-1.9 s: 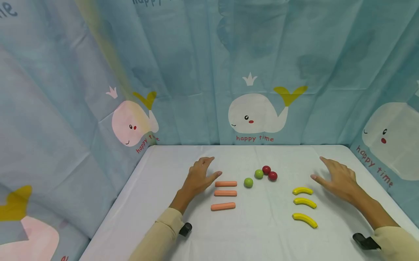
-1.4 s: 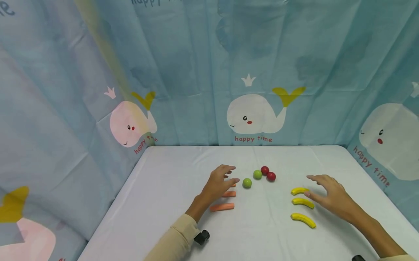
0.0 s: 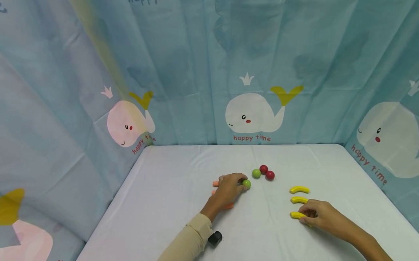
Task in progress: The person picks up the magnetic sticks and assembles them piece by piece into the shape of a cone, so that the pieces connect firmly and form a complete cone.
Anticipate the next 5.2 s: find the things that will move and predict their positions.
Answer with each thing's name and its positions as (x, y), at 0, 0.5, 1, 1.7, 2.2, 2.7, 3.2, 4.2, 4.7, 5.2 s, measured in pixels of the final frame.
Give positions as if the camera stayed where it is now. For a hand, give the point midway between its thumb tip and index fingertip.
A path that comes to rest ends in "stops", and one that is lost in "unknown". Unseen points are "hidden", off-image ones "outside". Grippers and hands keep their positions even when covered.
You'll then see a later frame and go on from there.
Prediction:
green magnetic ball: (246, 185) (250, 184) (258, 192) (266, 200) (266, 203) (267, 203) (269, 206) (270, 211) (271, 213) (273, 214)
curved yellow magnetic stick: (302, 216) (299, 210) (289, 204) (281, 204) (280, 213) (270, 219) (264, 221) (264, 216) (264, 217) (266, 220)
curved yellow magnetic stick: (301, 199) (301, 199) (301, 199) (301, 199) (301, 199) (301, 199) (300, 200) (300, 200) (299, 202) (290, 201)
left hand: (244, 185) (248, 186) (257, 195) (265, 204) (264, 205) (264, 205) (267, 207) (264, 216) (264, 217) (266, 219)
right hand: (297, 220) (294, 214) (284, 208) (276, 208) (273, 214) (270, 218) (276, 213) (297, 202) (295, 202) (285, 199)

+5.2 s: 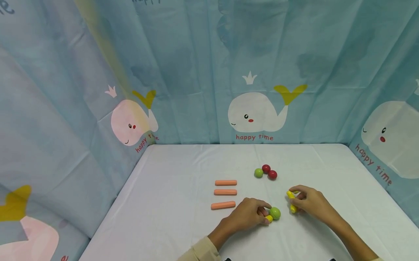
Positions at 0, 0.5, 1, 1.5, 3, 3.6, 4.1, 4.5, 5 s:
green magnetic ball: (275, 214) (278, 215) (279, 216) (279, 215) (289, 214) stops
green magnetic ball: (259, 173) (259, 173) (259, 173) (259, 173) (259, 172) (258, 172) (258, 175) (260, 179) (262, 187)
curved yellow magnetic stick: (268, 219) (272, 221) (272, 221) (273, 221) (293, 228) stops
curved yellow magnetic stick: (293, 200) (286, 199) (284, 201) (282, 200) (277, 200) (277, 200) (276, 200) (278, 200) (280, 199)
left hand: (268, 218) (272, 221) (272, 221) (272, 220) (256, 174) (256, 173) (257, 176) (259, 180) (262, 188)
right hand: (287, 199) (280, 198) (279, 200) (276, 202) (276, 204) (275, 204) (275, 204) (276, 205) (278, 203)

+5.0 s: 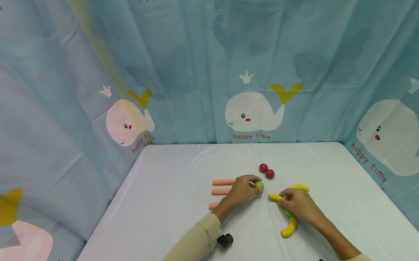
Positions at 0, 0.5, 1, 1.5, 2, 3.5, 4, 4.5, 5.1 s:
green magnetic ball: (259, 186) (258, 191) (263, 194) (263, 195) (265, 195) (280, 202) (279, 207) stops
curved yellow magnetic stick: (291, 228) (287, 228) (284, 228) (283, 229) (278, 229) (245, 197) (246, 201) stops
curved yellow magnetic stick: (278, 198) (279, 197) (277, 197) (277, 198) (276, 199) (274, 216) stops
left hand: (259, 187) (258, 194) (262, 196) (262, 197) (264, 200) (272, 207) (275, 214) stops
right hand: (276, 202) (276, 200) (274, 201) (274, 202) (275, 202) (276, 204) (277, 203) (291, 189) (295, 193)

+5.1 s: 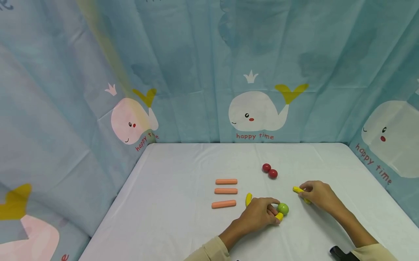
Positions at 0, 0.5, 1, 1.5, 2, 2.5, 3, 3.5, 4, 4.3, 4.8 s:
green magnetic ball: hidden hidden hidden hidden hidden (259, 215) (264, 218) (275, 221) (275, 218) (272, 215) (269, 213)
green magnetic ball: (283, 209) (282, 209) (283, 209) (283, 209) (283, 209) (283, 208) (286, 208) (290, 204) (290, 203) (292, 204) (293, 206)
curved yellow magnetic stick: (249, 200) (249, 200) (249, 200) (249, 200) (249, 200) (250, 200) (253, 207) (262, 211) (264, 208) (264, 204) (263, 202)
curved yellow magnetic stick: (279, 217) (279, 217) (279, 217) (279, 217) (279, 215) (274, 220) (279, 220) (289, 218) (289, 217) (287, 217) (285, 217)
curved yellow magnetic stick: (302, 194) (296, 194) (289, 194) (287, 195) (285, 194) (284, 194) (281, 192) (280, 192) (280, 190) (282, 191) (284, 192)
left hand: (278, 215) (278, 215) (278, 215) (278, 216) (278, 213) (252, 199) (250, 204) (259, 209) (261, 200) (262, 197) (261, 195)
right hand: (298, 193) (293, 193) (285, 192) (283, 193) (280, 197) (281, 197) (280, 197) (280, 194) (280, 193) (282, 194) (285, 195)

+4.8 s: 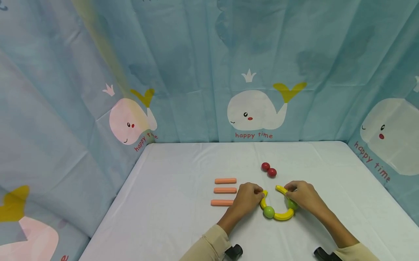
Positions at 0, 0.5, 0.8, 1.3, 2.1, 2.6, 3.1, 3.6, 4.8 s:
red magnetic ball: (272, 173) (272, 173) (272, 173) (272, 172) (269, 176) (268, 179) (271, 184) stops
red magnetic ball: (265, 167) (265, 167) (265, 167) (267, 161) (269, 152) stops
left hand: (261, 194) (262, 187) (264, 176) (270, 172) (270, 179) (267, 180) (270, 186) (269, 186) (263, 192)

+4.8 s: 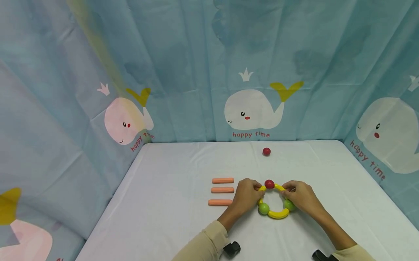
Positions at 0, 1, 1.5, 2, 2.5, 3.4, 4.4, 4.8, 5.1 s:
green magnetic ball: (263, 209) (263, 208) (263, 207) (261, 201) (263, 192) (266, 186) stops
green magnetic ball: (289, 205) (289, 206) (289, 206) (288, 212) (281, 213) (272, 209) (268, 208) stops
curved yellow magnetic stick: (261, 196) (260, 196) (260, 194) (266, 190) (275, 186) (280, 186) stops
curved yellow magnetic stick: (279, 215) (279, 214) (279, 214) (273, 213) (267, 207) (263, 198) stops
curved yellow magnetic stick: (282, 189) (280, 190) (280, 192) (289, 202) (292, 205) (287, 209) (283, 211) stops
red magnetic ball: (269, 184) (270, 186) (270, 186) (278, 187) (288, 191) (291, 195) stops
straight pink magnetic stick: (223, 181) (223, 181) (223, 181) (224, 181) (224, 175) (246, 171) (267, 174) stops
left hand: (260, 191) (257, 190) (236, 180) (217, 181) (219, 177) (245, 173) (266, 175) (266, 177) (260, 180)
right hand: (280, 193) (272, 189) (266, 189) (274, 190) (283, 192) (287, 196) (285, 199) stops

